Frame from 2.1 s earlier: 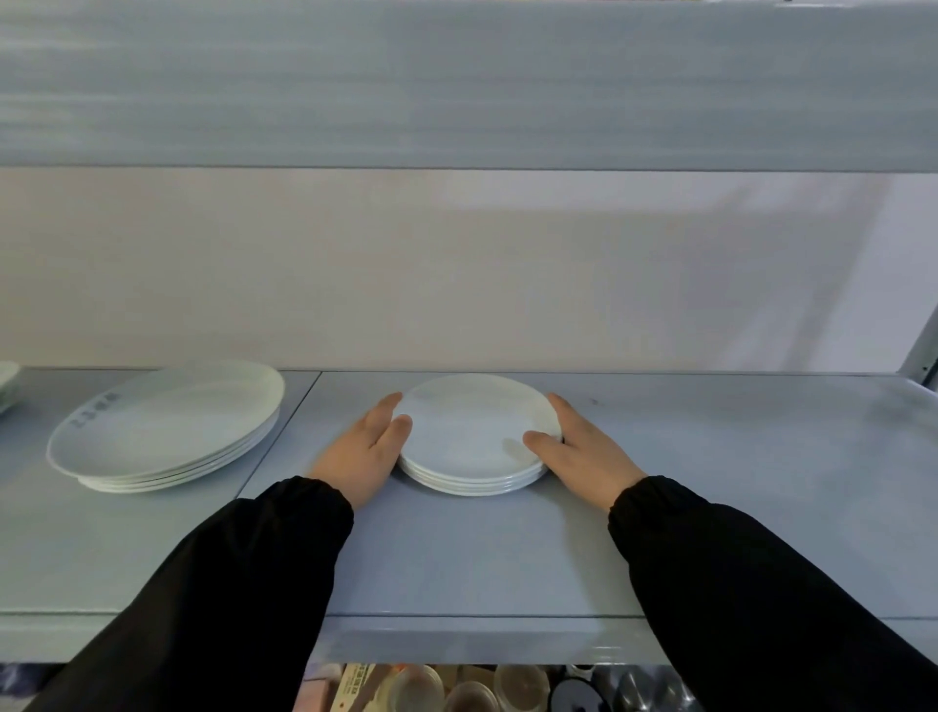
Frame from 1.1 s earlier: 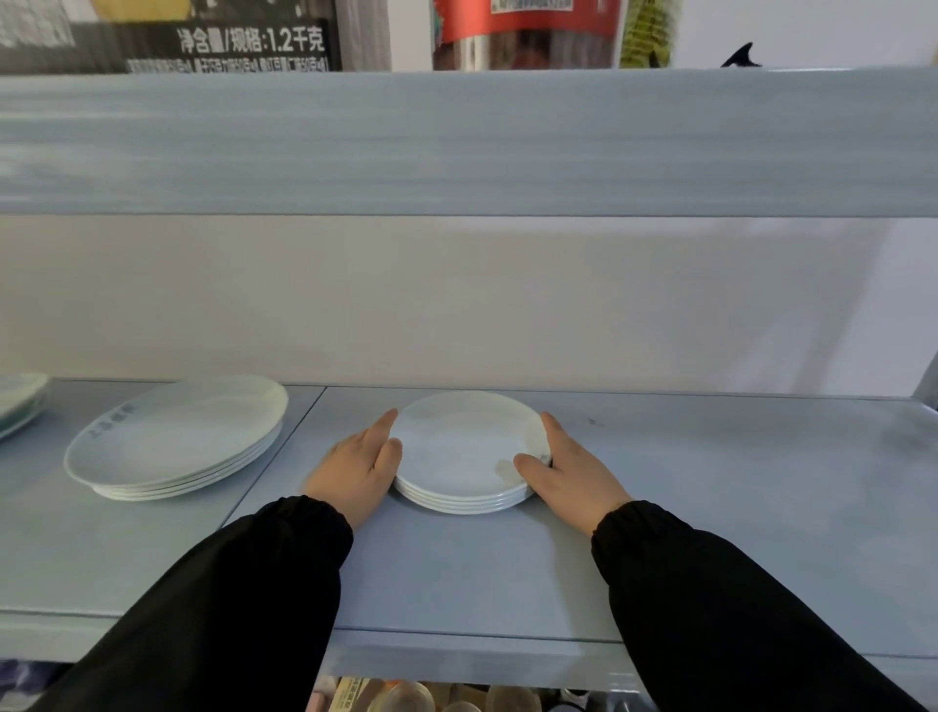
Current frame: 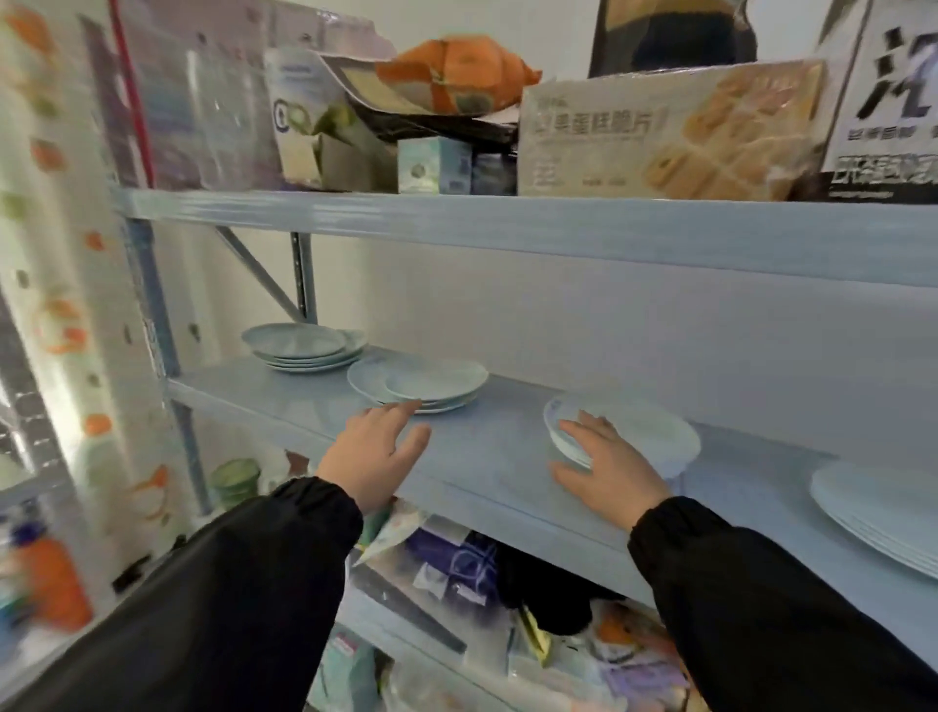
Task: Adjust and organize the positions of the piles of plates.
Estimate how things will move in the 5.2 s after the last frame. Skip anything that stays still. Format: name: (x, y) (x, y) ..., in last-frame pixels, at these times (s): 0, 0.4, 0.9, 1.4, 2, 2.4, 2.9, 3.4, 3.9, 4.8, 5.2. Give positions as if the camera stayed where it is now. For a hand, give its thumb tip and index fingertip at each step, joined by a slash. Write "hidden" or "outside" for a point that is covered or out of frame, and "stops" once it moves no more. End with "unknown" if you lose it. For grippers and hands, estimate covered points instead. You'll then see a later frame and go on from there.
stack of mixed-size white plates: (419, 383) (419, 383) (419, 383) (425, 401) (444, 408) (450, 412) (461, 418) (464, 421) (464, 420) (476, 420) (476, 420)
left hand: (427, 424)/(419, 397) (311, 427)/(309, 402) (322, 381)/(317, 366) (346, 342)/(346, 339) (387, 364)/(401, 357) (390, 374)/(409, 361) (399, 378)/(421, 366) (401, 382)/(428, 371) (401, 382)/(429, 370) (307, 332)/(323, 315) (229, 316)/(240, 302)
right hand: (553, 462)/(560, 418) (452, 437)/(464, 400) (442, 367)/(462, 345) (459, 362)/(481, 351) (450, 392)/(452, 387) (450, 395)/(459, 386) (466, 403)/(475, 397) (468, 409)/(491, 404) (475, 413)/(481, 403) (385, 359)/(408, 334) (317, 343)/(342, 327)

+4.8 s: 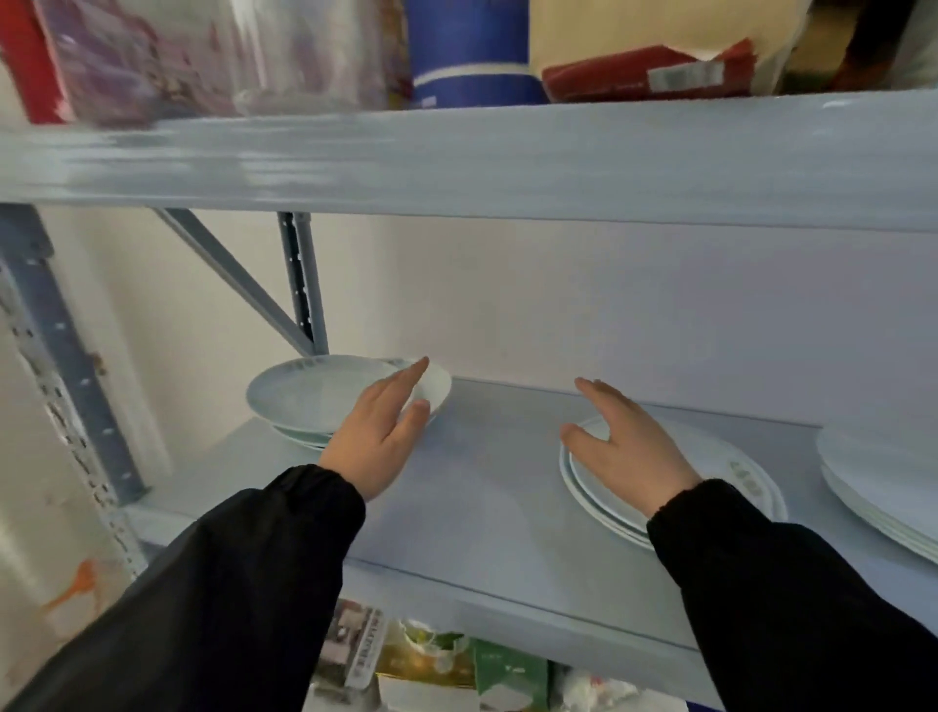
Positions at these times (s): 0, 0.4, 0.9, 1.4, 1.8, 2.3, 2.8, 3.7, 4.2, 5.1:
stack of large white plates with lettering: (340, 398) (340, 398) (337, 402) (349, 407) (360, 408) (359, 410) (364, 413) (408, 463) (409, 465) (389, 456)
left hand: (421, 399)/(424, 358) (234, 376)/(241, 345) (251, 370)/(258, 358) (280, 383)/(283, 366) (288, 397)/(295, 375) (281, 406)/(299, 386) (283, 405)/(299, 380) (311, 448)/(334, 418) (310, 450)/(335, 419) (593, 458)/(579, 416)
right hand: (565, 428)/(578, 375) (408, 403)/(432, 366) (410, 391)/(432, 371) (401, 407)/(406, 388) (414, 408)/(410, 378) (406, 407)/(411, 379) (422, 406)/(438, 379) (476, 472)/(490, 437) (469, 471)/(480, 446) (739, 458)/(742, 422)

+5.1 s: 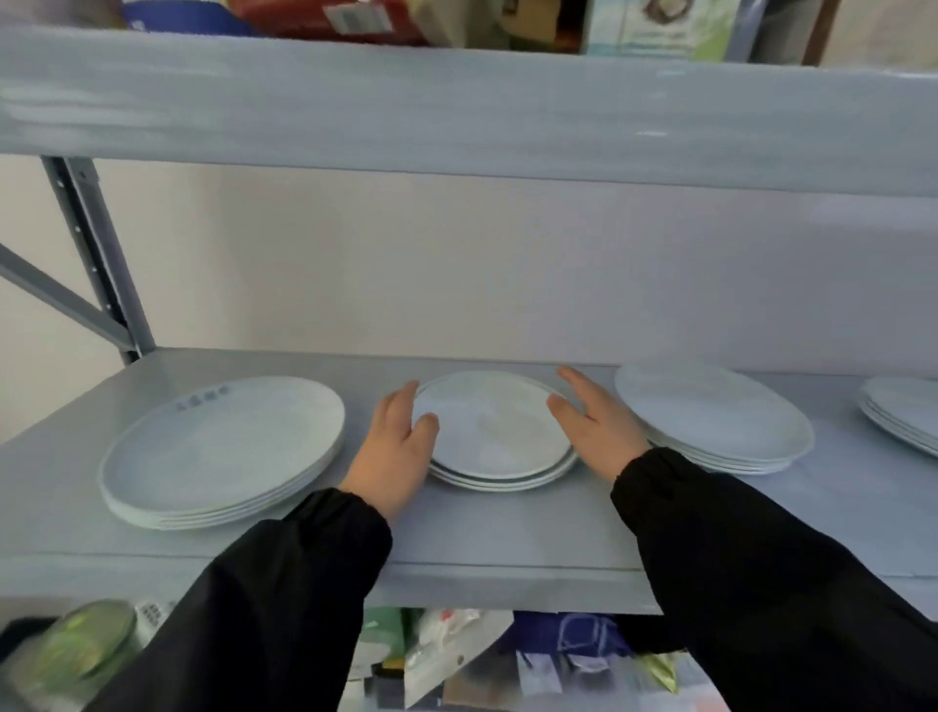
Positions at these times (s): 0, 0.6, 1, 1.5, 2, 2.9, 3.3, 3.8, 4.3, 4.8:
stack of mixed-size white plates: (494, 430) (493, 435) (479, 466) (474, 464) (469, 467) (433, 459) stops
stack of large white plates with lettering: (714, 417) (714, 417) (714, 417) (714, 417) (714, 417) (714, 417) (680, 418) (696, 439) (694, 467) (701, 469)
left hand: (429, 415)/(419, 377) (427, 437)/(419, 399) (402, 475)/(395, 427) (389, 468)/(384, 425) (386, 472)/(380, 433) (677, 415)/(626, 387) (653, 420)/(625, 384) (666, 448)/(635, 406) (653, 482)/(620, 429) (660, 483)/(635, 429)
right hand: (553, 398)/(559, 368) (565, 428)/(549, 399) (553, 462)/(541, 425) (553, 461)/(548, 423) (545, 463)/(548, 426) (818, 399)/(816, 356) (783, 417)/(752, 402) (802, 444)/(767, 427) (820, 480)/(771, 457) (818, 478)/(794, 431)

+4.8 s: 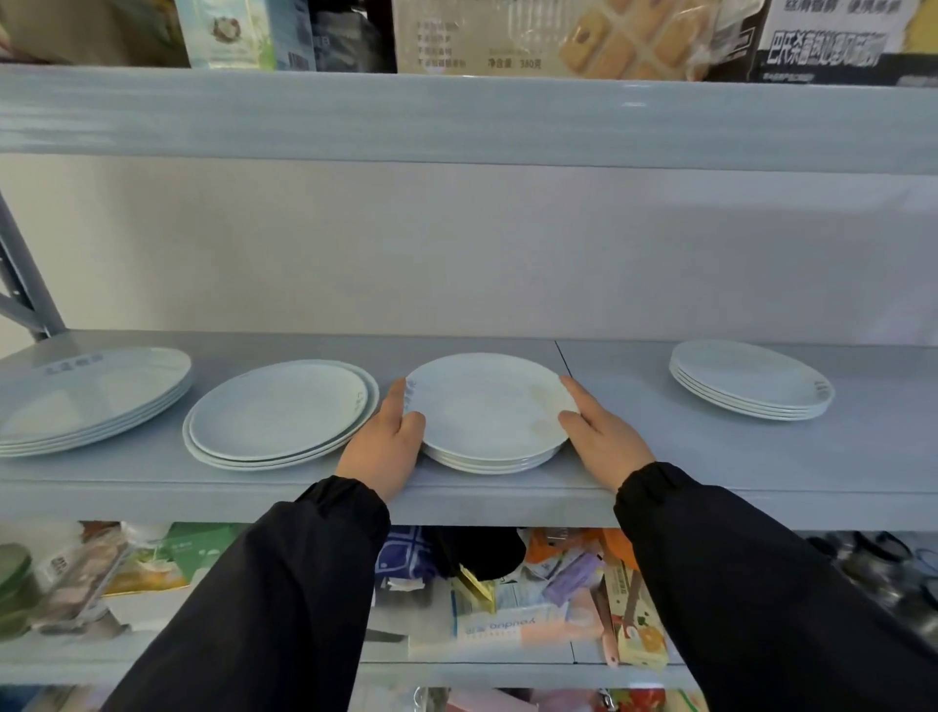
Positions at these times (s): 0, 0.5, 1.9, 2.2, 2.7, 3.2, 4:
stack of small white plates: (752, 379) (752, 379) (697, 387) (670, 401) (631, 418) (648, 419) (656, 417)
left hand: (413, 414)/(410, 374) (422, 399)/(406, 371) (709, 377)/(683, 351) (674, 397)/(646, 368) (607, 434)/(602, 430) (651, 418)/(618, 396) (702, 464)/(620, 388)
right hand: (566, 413)/(562, 376) (562, 403)/(565, 375) (827, 384)/(798, 368) (800, 395)/(773, 378) (754, 416)/(732, 386) (768, 418)/(746, 392) (755, 417)/(751, 385)

